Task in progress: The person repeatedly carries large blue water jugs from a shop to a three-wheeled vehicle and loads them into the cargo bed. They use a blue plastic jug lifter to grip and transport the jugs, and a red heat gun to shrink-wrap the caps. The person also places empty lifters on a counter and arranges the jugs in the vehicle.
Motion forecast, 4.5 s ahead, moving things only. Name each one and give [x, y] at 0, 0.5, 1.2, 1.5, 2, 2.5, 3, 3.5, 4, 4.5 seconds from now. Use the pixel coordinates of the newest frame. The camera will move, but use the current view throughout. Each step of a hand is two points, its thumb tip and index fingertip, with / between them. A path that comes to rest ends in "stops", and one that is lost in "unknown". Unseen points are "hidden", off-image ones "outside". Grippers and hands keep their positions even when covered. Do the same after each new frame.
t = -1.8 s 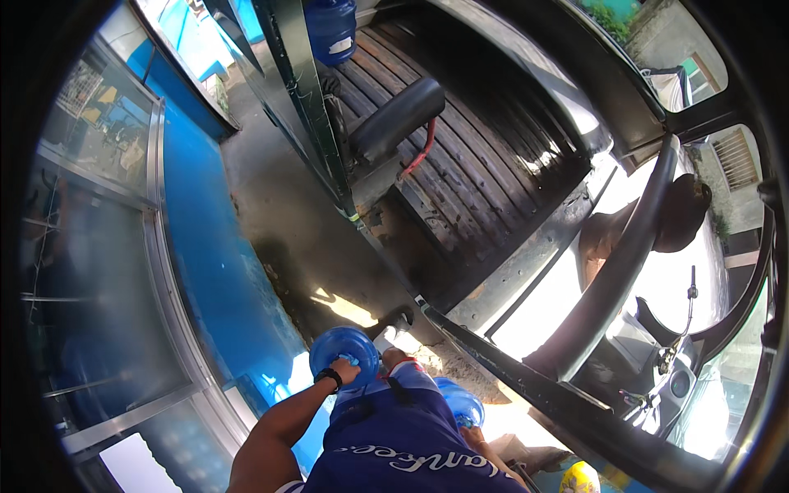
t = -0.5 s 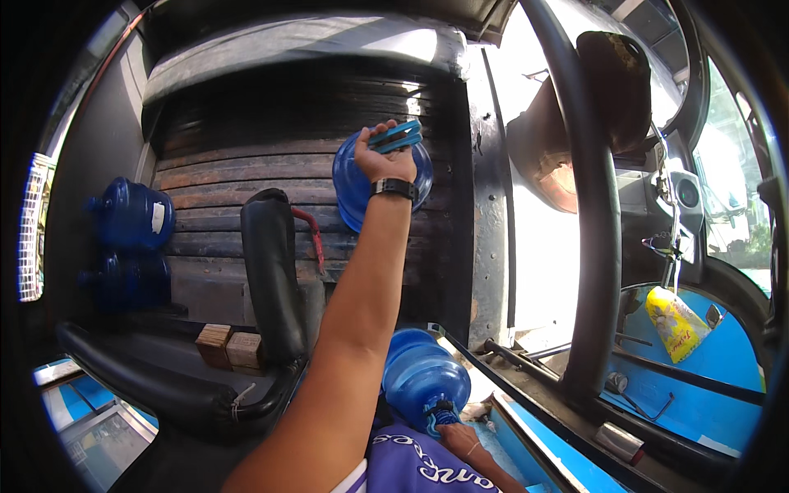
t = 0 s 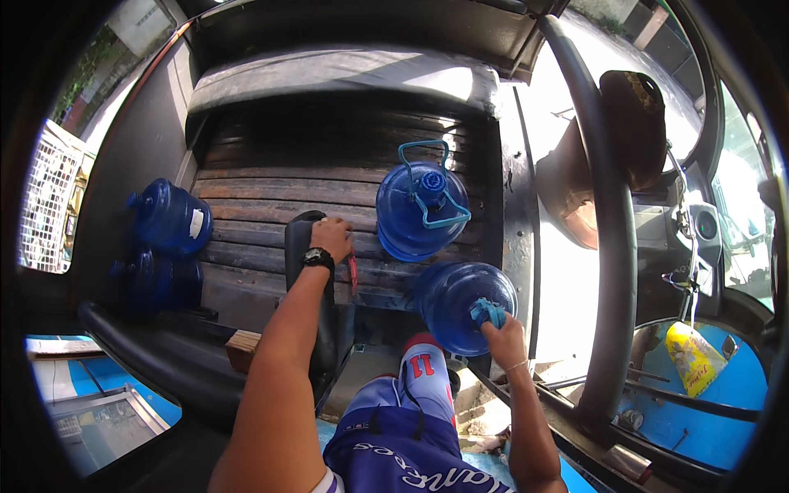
large blue water jug: [422, 212] [422, 212] [422, 212] [413, 212] [412, 214] [306, 156] [201, 157] [191, 156] stops
large blue water jug: [466, 306] [464, 287] [411, 254] stops
blue plastic jug lifter: [432, 185] [432, 185] [432, 185] [429, 183] [440, 199] [285, 138] [182, 132] [161, 137] [157, 128] [160, 138]
blue plastic jug lifter: [488, 314] [490, 295] stops
left hand: [363, 240]/[354, 227] [322, 238]/[290, 231] [321, 238]/[296, 239] [322, 239]/[298, 240] [329, 242]/[308, 244] [329, 238]/[312, 243] [320, 235]/[306, 244] [321, 235]/[309, 245] [319, 247]/[302, 253] [317, 244]/[298, 247]
right hand: [485, 325]/[488, 326] [490, 307]/[500, 306] [479, 239]/[477, 188] [465, 190]/[432, 151] [459, 210]/[467, 204] [291, 137]/[300, 133] [179, 127]/[188, 124] [155, 138]/[161, 130] [163, 147]/[152, 142] [501, 252]/[515, 260]

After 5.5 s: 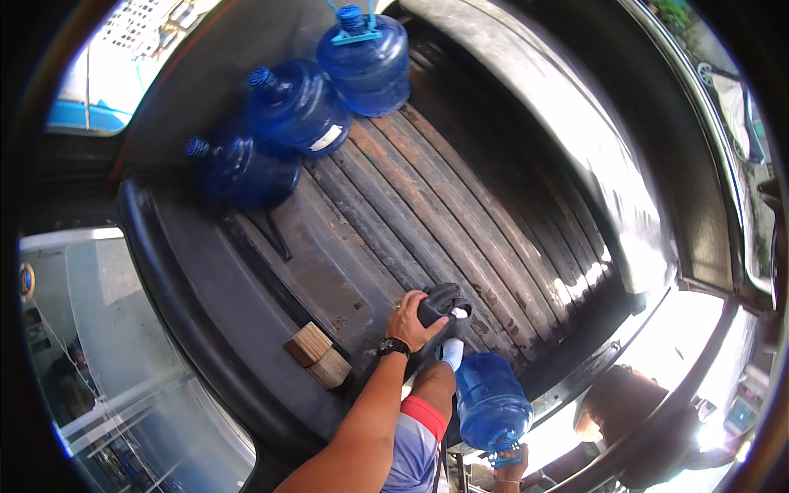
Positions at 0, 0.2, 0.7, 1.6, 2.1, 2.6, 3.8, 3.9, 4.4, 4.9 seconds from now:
large blue water jug: [491, 402] [496, 393] [456, 251] [310, 183] [302, 190] [314, 181] [322, 184] stops
blue plastic jug lifter: [354, 25] [354, 25] [354, 25] [354, 25] [354, 25] [354, 25] [354, 25] [354, 25] [337, 13] [428, 166]
blue plastic jug lifter: [505, 457] [523, 409] [439, 277] [266, 177] [256, 214] [273, 184] [302, 141] [325, 139] [388, 27] [447, 170]
right hand: [528, 443]/[519, 448] [545, 398]/[547, 408] [485, 285]/[490, 291] [275, 175]/[276, 165] [262, 211]/[260, 200] [279, 191]/[273, 176] [347, 72]/[328, 77] [360, 64]/[344, 78] outside [488, 178]/[478, 183]

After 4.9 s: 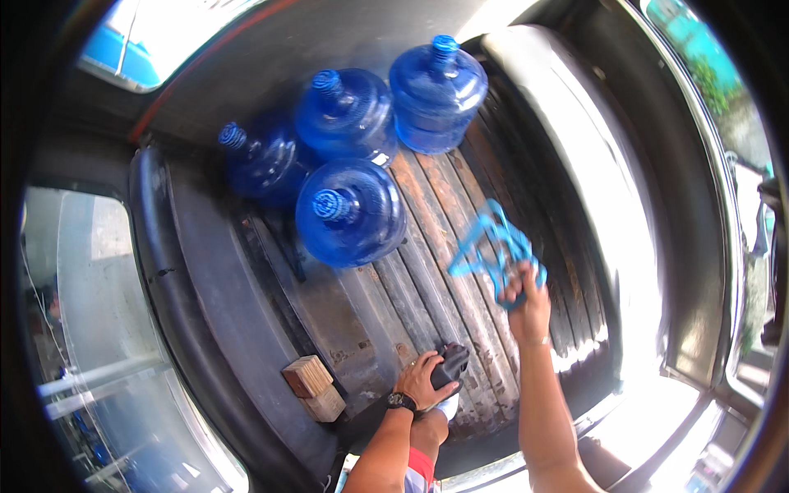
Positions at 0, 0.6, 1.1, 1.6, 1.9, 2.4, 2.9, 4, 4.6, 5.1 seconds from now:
blue plastic jug lifter: [488, 246] [516, 442] outside outside outside outside outside outside outside outside
blue plastic jug lifter: [513, 264] [503, 479] outside outside outside outside outside outside outside outside
left hand: [455, 383]/[440, 358] [441, 366]/[428, 343] [456, 347]/[447, 322] outside/[385, 489] outside outside outside outside outside outside
right hand: [538, 271]/[525, 270] [525, 478]/[517, 478] outside/[404, 486] outside outside outside outside outside outside outside

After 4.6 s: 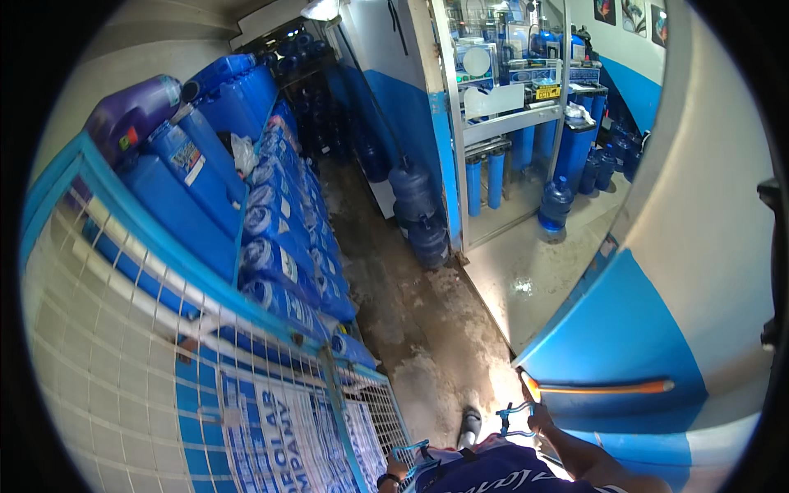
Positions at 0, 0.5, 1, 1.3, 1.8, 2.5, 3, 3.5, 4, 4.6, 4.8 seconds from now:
blue plastic jug lifter: [412, 455] [394, 370] [415, 262] [451, 243] [479, 231] [570, 171] [588, 168] [603, 158] [588, 155] stops
blue plastic jug lifter: [515, 419] [493, 360] [517, 329] [552, 287] [578, 225] [616, 218] [621, 177] [626, 170] [615, 151] [606, 152] [610, 157]
left hand: [400, 451]/[399, 451] [387, 373]/[384, 370] [407, 263]/[404, 253] [443, 244]/[441, 238] [472, 227]/[471, 224] [566, 167]/[564, 165] [586, 168]/[580, 162] [607, 164]/[599, 154] [592, 160]/[582, 150] [593, 158]/[587, 158] [595, 159]/[589, 159]
right hand: [529, 419]/[532, 404] [507, 357]/[504, 343] [523, 338]/[534, 335] [560, 291]/[568, 287] [589, 229]/[591, 224] [621, 222]/[621, 218] [625, 180]/[623, 178] [628, 171]/[628, 171] [613, 154]/[614, 151] [605, 152]/[607, 153] [608, 156]/[611, 158]

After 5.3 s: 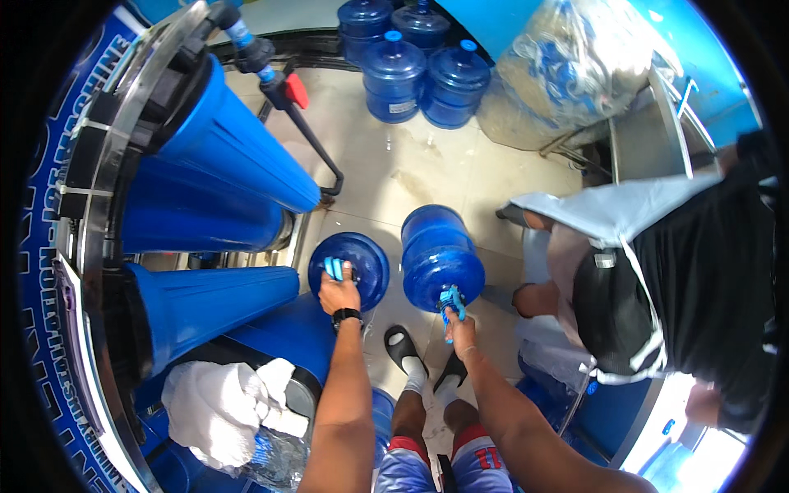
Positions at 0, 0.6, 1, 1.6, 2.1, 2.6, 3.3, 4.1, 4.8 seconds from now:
blue plastic jug lifter: [335, 269] [402, 333] [442, 352] [442, 338] [405, 344] [394, 370] [446, 467] outside outside
blue plastic jug lifter: [451, 303] [467, 397] [478, 408] [477, 410] [467, 482] outside outside hidden hidden
large blue water jug: [349, 271] [389, 292] [429, 332] [432, 324] [416, 327] [390, 347] [468, 431] outside outside
large blue water jug: [440, 258] [451, 363] [463, 383] [462, 383] [461, 440] outside outside outside outside
left hand: [348, 264]/[337, 276] [418, 341]/[402, 340] [447, 363]/[435, 355] [444, 349]/[434, 342] [405, 360]/[396, 360] [405, 396]/[391, 392] [461, 478]/[457, 465] outside outside
right hand: [448, 308]/[449, 323] [461, 399]/[463, 409] [469, 409]/[469, 414] [471, 417]/[470, 421] [464, 482]/[451, 490] outside outside outside outside

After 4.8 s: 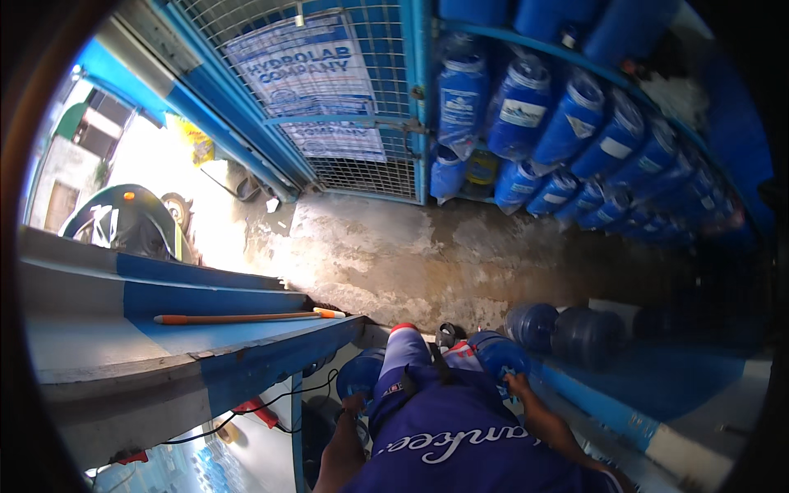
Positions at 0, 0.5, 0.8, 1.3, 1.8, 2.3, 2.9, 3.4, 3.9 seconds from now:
blue plastic jug lifter: [371, 388] [375, 337] [354, 302] [285, 265] [249, 255] [228, 259] [210, 295] [212, 326] hidden
blue plastic jug lifter: hidden hidden hidden hidden [351, 170] [279, 177] [223, 187] hidden hidden
large blue water jug: [361, 377] [375, 331] [356, 294] [293, 259] [252, 247] [230, 253] [210, 293] [211, 322] [214, 359]
large blue water jug: [498, 359] [483, 283] [471, 234] [398, 193] [339, 170] [271, 183] [218, 198] [187, 226] [174, 300]
left hand: [364, 401]/[365, 398] [386, 344]/[384, 342] [359, 301]/[364, 309] [290, 264]/[295, 273] [251, 251]/[255, 259] [230, 254]/[234, 259] [210, 290]/[216, 290] [209, 319]/[212, 317] [214, 356]/[217, 356]
right hand: [506, 376]/[506, 383] [506, 294]/[511, 299] [480, 253]/[487, 257] [407, 207]/[416, 211] [348, 174]/[354, 176] [286, 169]/[292, 167] [222, 190]/[228, 187] [190, 212]/[192, 214] [173, 288]/[175, 284]

